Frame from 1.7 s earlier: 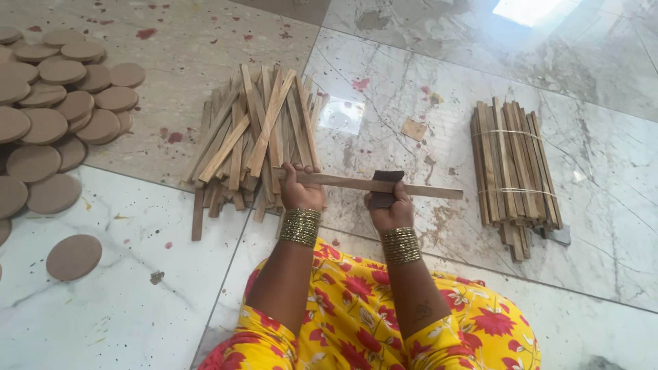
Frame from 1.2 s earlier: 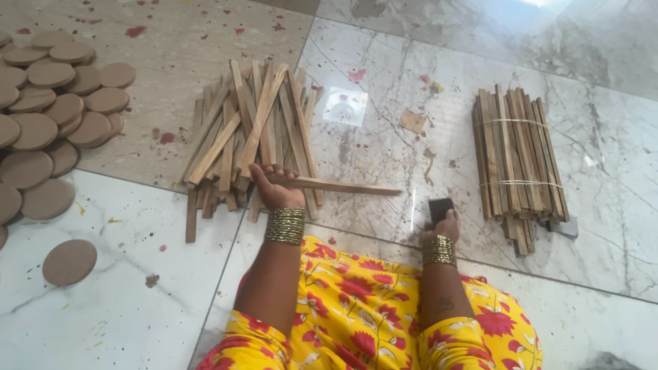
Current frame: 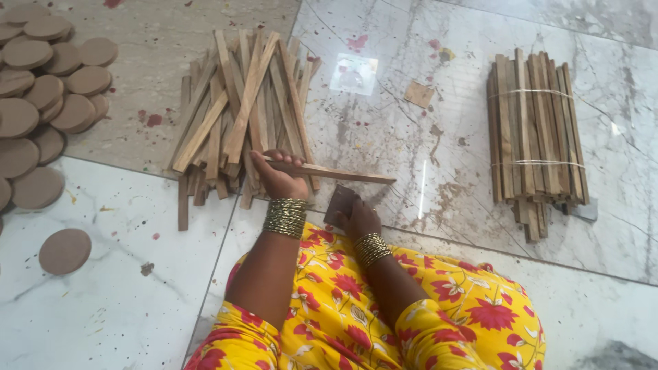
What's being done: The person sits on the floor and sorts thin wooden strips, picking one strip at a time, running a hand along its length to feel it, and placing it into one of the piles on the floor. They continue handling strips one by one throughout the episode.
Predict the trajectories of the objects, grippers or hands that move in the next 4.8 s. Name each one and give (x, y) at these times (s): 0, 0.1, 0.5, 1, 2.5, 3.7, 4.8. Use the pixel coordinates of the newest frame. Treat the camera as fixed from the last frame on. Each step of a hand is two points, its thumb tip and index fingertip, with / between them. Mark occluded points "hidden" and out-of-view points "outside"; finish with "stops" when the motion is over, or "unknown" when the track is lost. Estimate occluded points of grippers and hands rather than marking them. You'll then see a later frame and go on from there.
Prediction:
thin wooden strip: (325, 172) (325, 173) (324, 169) (337, 177) (342, 176) stops
dark sandpaper piece: (342, 206) (341, 205) (431, 185) (396, 185) (385, 178) (400, 188) (392, 181)
left hand: (247, 153)/(274, 159) (248, 154)/(276, 157) (251, 150)/(273, 156) (261, 153)/(282, 166) (267, 153)/(287, 155) (265, 156)/(282, 158) (278, 152)/(281, 154)
right hand: (344, 213)/(359, 197) (340, 216)/(358, 197) (421, 192)/(420, 181) (388, 193)/(387, 177) (383, 188)/(375, 171) (396, 197)/(395, 178) (392, 196)/(382, 177)

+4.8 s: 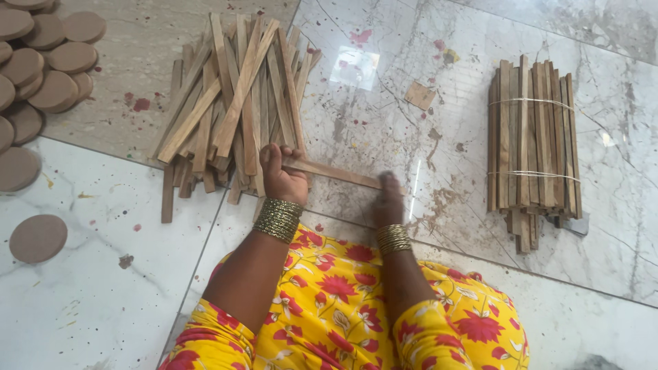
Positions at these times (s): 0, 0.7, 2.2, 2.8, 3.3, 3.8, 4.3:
thin wooden strip: (337, 174) (335, 180) (349, 178) (356, 167) (361, 166) (357, 164) (365, 166)
dark sandpaper piece: (387, 182) (382, 179) (414, 185) (402, 169) (376, 159) (384, 159) (428, 178)
left hand: (271, 146)/(274, 148) (266, 157)/(275, 165) (281, 158)/(289, 165) (289, 136)/(301, 148) (296, 141)/(303, 137) (290, 140)/(299, 137) (298, 138)/(306, 135)
right hand: (385, 197)/(376, 177) (383, 197)/(377, 175) (403, 200)/(406, 175) (393, 194)/(398, 165) (382, 190)/(375, 162) (390, 191)/(381, 166) (420, 190)/(423, 169)

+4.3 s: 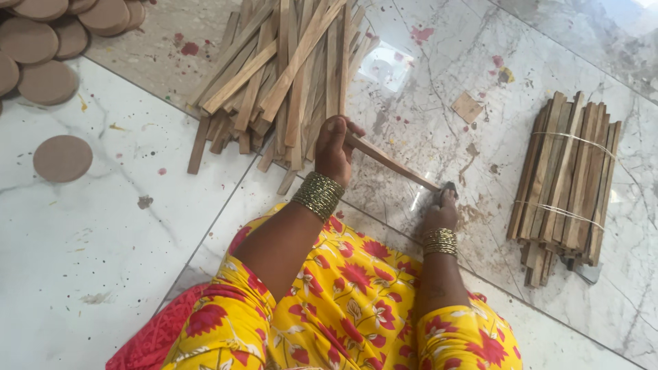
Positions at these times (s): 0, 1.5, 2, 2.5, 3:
thin wooden strip: (392, 164) (367, 178) (368, 173) (390, 159) (345, 93)
dark sandpaper piece: (447, 191) (397, 163) (430, 192) (407, 162) (388, 165)
left hand: (336, 121)/(344, 120) (315, 129)/(302, 125) (315, 125)/(311, 125) (343, 113)/(347, 126) (296, 114)/(296, 109)
right hand: (437, 201)/(444, 181) (405, 196)/(408, 169) (420, 208)/(435, 191) (402, 193)/(406, 165) (388, 183)/(395, 155)

